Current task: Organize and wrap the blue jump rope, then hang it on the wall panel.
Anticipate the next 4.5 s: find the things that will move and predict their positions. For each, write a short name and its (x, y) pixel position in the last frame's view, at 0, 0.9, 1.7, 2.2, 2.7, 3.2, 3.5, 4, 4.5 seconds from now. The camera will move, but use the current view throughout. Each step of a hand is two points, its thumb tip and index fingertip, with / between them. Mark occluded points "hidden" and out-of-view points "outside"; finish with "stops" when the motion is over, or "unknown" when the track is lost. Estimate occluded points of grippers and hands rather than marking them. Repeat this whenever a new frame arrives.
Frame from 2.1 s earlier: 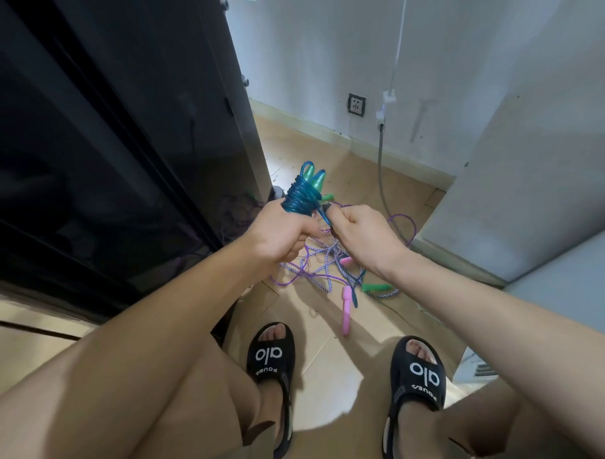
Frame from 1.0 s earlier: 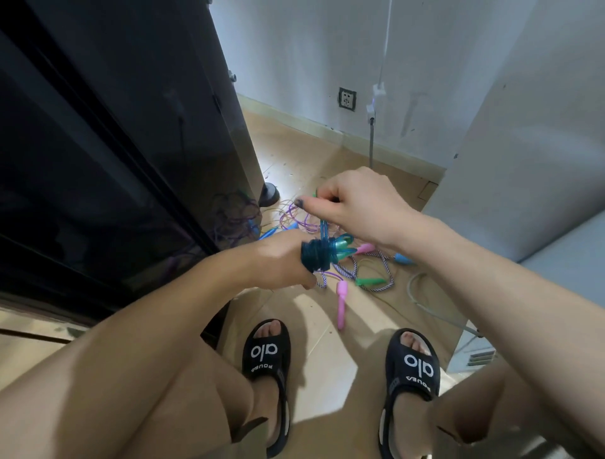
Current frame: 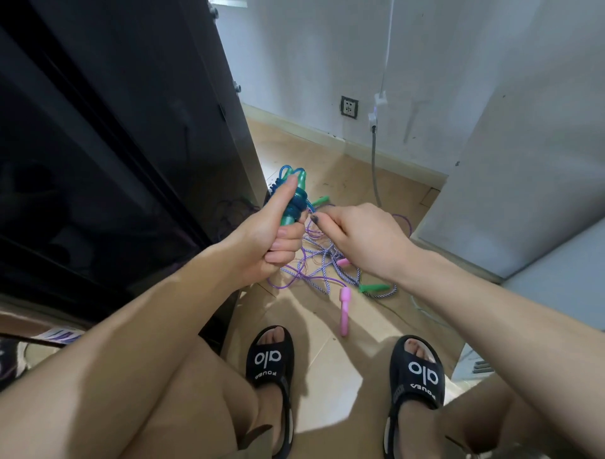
blue jump rope with green handles: (294, 201) (314, 225) (326, 241) (333, 237) (320, 238) (309, 237) (318, 233) (308, 230) (310, 228)
left hand: (303, 180)/(296, 222) (340, 217)/(312, 247) (349, 249)/(313, 260) (350, 237)/(329, 255) (319, 211)/(317, 247) (305, 215)/(315, 227) (317, 206)/(337, 214) (306, 205)/(311, 219) (311, 199)/(311, 217)
right hand: (316, 210)/(337, 234) (317, 189)/(349, 215) (304, 192)/(346, 206) (319, 205)/(346, 221) (319, 204)/(331, 221) (324, 194)/(343, 215) (332, 216)/(340, 226) (334, 210)/(333, 208) (334, 208)/(344, 207)

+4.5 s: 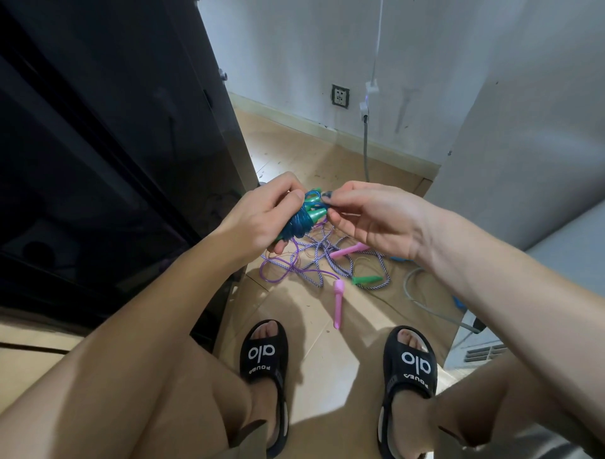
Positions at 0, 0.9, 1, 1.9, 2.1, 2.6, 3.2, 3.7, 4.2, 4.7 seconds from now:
blue jump rope with green handles: (300, 221) (307, 223) (307, 221) (314, 211) (316, 209) (314, 207) (323, 205) (318, 204) (314, 202) (314, 197)
left hand: (301, 191)/(300, 210) (308, 193)/(305, 209) (308, 190)/(305, 206) (310, 182)/(307, 199) (310, 179)/(307, 199) (307, 179)/(305, 198) (317, 183)/(312, 194) (312, 182)/(310, 191) (307, 179)/(309, 190) (300, 172)/(313, 188)
right hand: (324, 200)/(335, 199) (341, 215)/(326, 212) (341, 217)/(327, 213) (332, 202)/(329, 203) (336, 195)/(328, 197) (336, 190)/(337, 177) (326, 205)/(332, 202) (328, 212)/(328, 206) (321, 197)/(319, 198) (318, 181)/(308, 191)

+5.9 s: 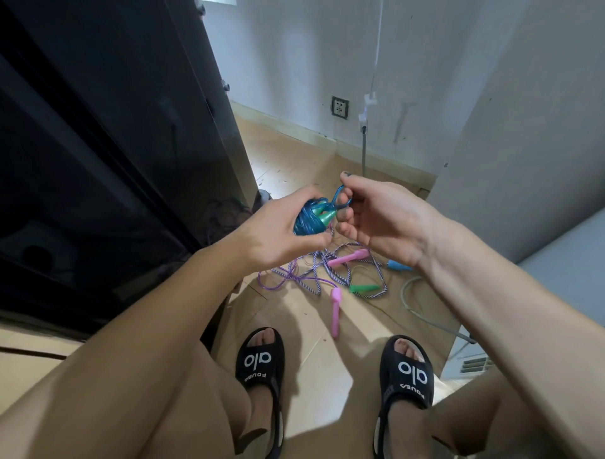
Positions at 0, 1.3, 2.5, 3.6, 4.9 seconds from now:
blue jump rope with green handles: (314, 217) (313, 168) outside outside outside
left hand: (330, 235)/(325, 214) (321, 187)/(332, 161) unknown
right hand: (338, 178)/(345, 194) (319, 151)/(322, 159) unknown

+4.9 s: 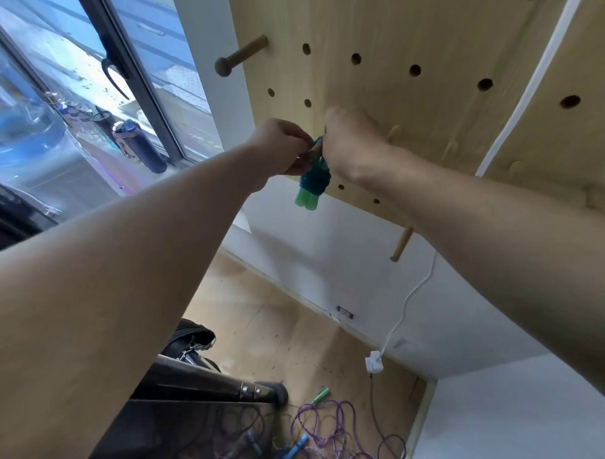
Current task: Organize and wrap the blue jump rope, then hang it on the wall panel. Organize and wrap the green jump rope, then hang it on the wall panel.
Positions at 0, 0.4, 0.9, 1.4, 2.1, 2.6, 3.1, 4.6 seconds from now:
blue jump rope with green handles: (315, 179) (330, 162) (338, 157) (349, 157) hidden hidden hidden hidden
green-handled jump rope with orange cord: (321, 396) (321, 396) (321, 396) (321, 396) (321, 396) (321, 396) outside outside
left hand: (302, 152)/(312, 151) (323, 134)/(330, 134) (327, 123)/(328, 126) (281, 184)/(307, 210) outside/(354, 458) outside outside outside
right hand: (329, 140)/(329, 134) (346, 125)/(345, 112) (350, 123)/(351, 112) (356, 179)/(349, 169) (381, 458)/(378, 457) outside outside outside

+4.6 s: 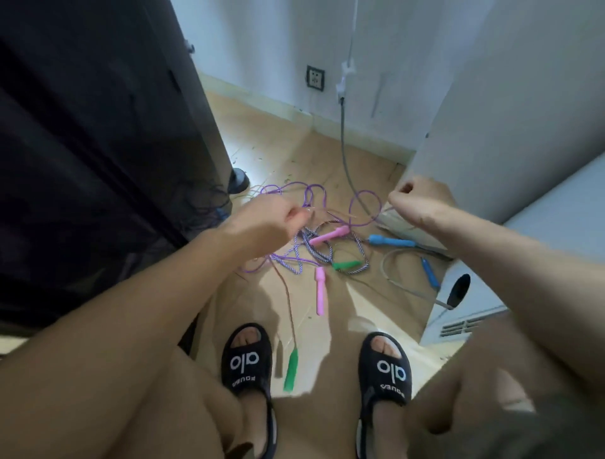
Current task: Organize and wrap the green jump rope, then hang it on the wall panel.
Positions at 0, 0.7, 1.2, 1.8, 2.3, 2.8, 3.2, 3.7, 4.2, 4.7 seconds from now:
green-handled jump rope with orange cord: (286, 289) (307, 194) (280, 281) (289, 260) (303, 220) (306, 221) (305, 214) (301, 217) (300, 217) (283, 214)
left hand: (308, 207)/(288, 228) (316, 208)/(291, 220) (315, 208)/(304, 221) (315, 213)/(310, 229) (310, 218)/(295, 238) (315, 218)/(305, 233) (310, 210)/(303, 229) (310, 213)/(300, 233) (311, 214)/(298, 233) (298, 209)/(287, 229)
right hand: (395, 200)/(393, 203) (330, 187)/(345, 201) (312, 197)/(327, 216) (314, 210)/(326, 225) (363, 200)/(386, 211) (332, 210)/(336, 219) (329, 216)/(323, 230) (354, 206)/(358, 224) (326, 215)/(335, 221) (381, 241)/(390, 241)

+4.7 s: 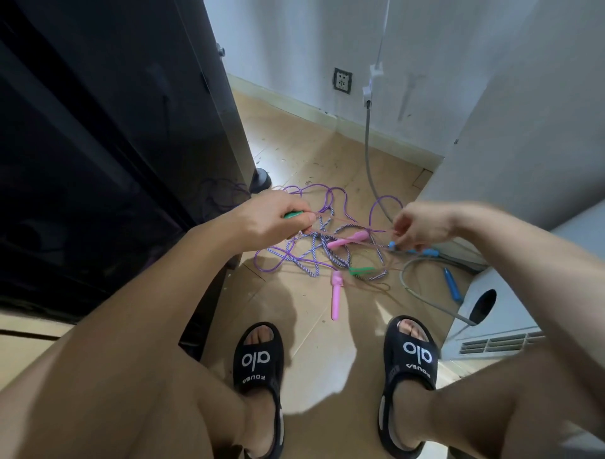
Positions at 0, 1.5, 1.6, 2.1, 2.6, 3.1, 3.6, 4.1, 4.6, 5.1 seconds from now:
green-handled jump rope with orange cord: (301, 216) (321, 223) (322, 228) (320, 222) (302, 225) (293, 251) (315, 239) (316, 232) (323, 212) (300, 187)
left hand: (315, 212)/(303, 232) (329, 217)/(312, 236) (329, 216)/(311, 233) (330, 219)/(318, 239) (325, 219)/(314, 239) (325, 222)/(320, 243) (331, 264)/(315, 251) (320, 256)/(310, 252) (320, 212)/(321, 219) (310, 199)/(300, 210)
right hand: (399, 249)/(409, 249) (364, 265)/(345, 248) (341, 244)/(341, 248) (358, 281)/(328, 248) (377, 266)/(373, 261) (361, 244)/(372, 251) (332, 229)/(347, 235) (315, 212)/(329, 221) (330, 190)/(340, 201) (323, 193)/(334, 206)

